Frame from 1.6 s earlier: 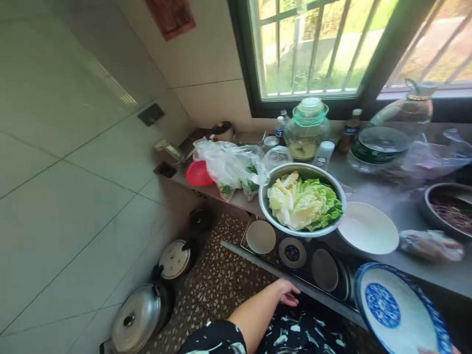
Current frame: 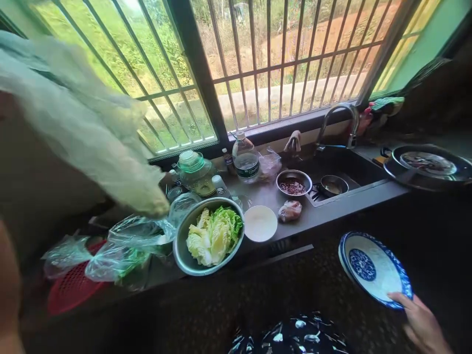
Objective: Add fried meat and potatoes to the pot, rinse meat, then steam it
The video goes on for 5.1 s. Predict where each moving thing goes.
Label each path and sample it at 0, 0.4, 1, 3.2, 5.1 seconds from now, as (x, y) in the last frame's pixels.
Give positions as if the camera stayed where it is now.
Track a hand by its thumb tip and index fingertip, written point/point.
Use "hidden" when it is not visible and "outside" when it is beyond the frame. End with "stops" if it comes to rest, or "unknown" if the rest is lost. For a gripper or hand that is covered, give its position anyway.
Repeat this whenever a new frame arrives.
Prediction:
blue-and-white patterned plate: (374, 268) (376, 229) (379, 186) (339, 173) (339, 172)
blue-and-white patterned plate: (372, 272) (375, 232) (379, 188) (341, 174) (339, 174)

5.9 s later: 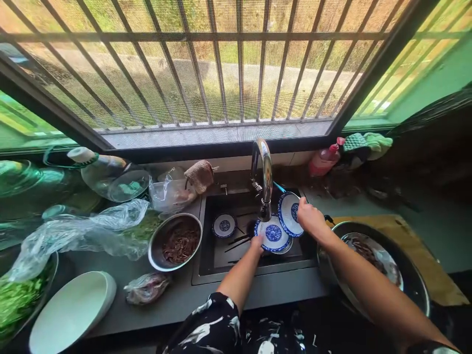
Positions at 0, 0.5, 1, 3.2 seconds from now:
blue-and-white patterned plate: (291, 213) (293, 225) (260, 237) (261, 236)
blue-and-white patterned plate: (262, 231) (264, 228) (236, 237) (257, 224)
right hand: (304, 211)/(303, 204) (300, 217)/(299, 208) (269, 233)/(264, 226) (269, 229)/(264, 223)

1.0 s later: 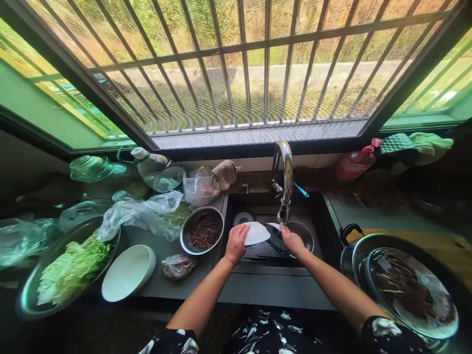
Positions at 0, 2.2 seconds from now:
blue-and-white patterned plate: (254, 233) (276, 223)
left hand: (243, 238)/(250, 227) (265, 230)/(273, 228)

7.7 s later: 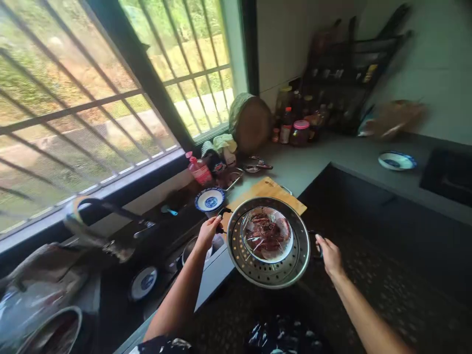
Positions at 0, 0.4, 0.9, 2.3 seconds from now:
steel steamer with a plate of meat: (268, 242) outside hidden hidden
left hand: (224, 216)/(224, 223) (424, 263)/(404, 262) unknown
right hand: (319, 238)/(318, 246) outside unknown

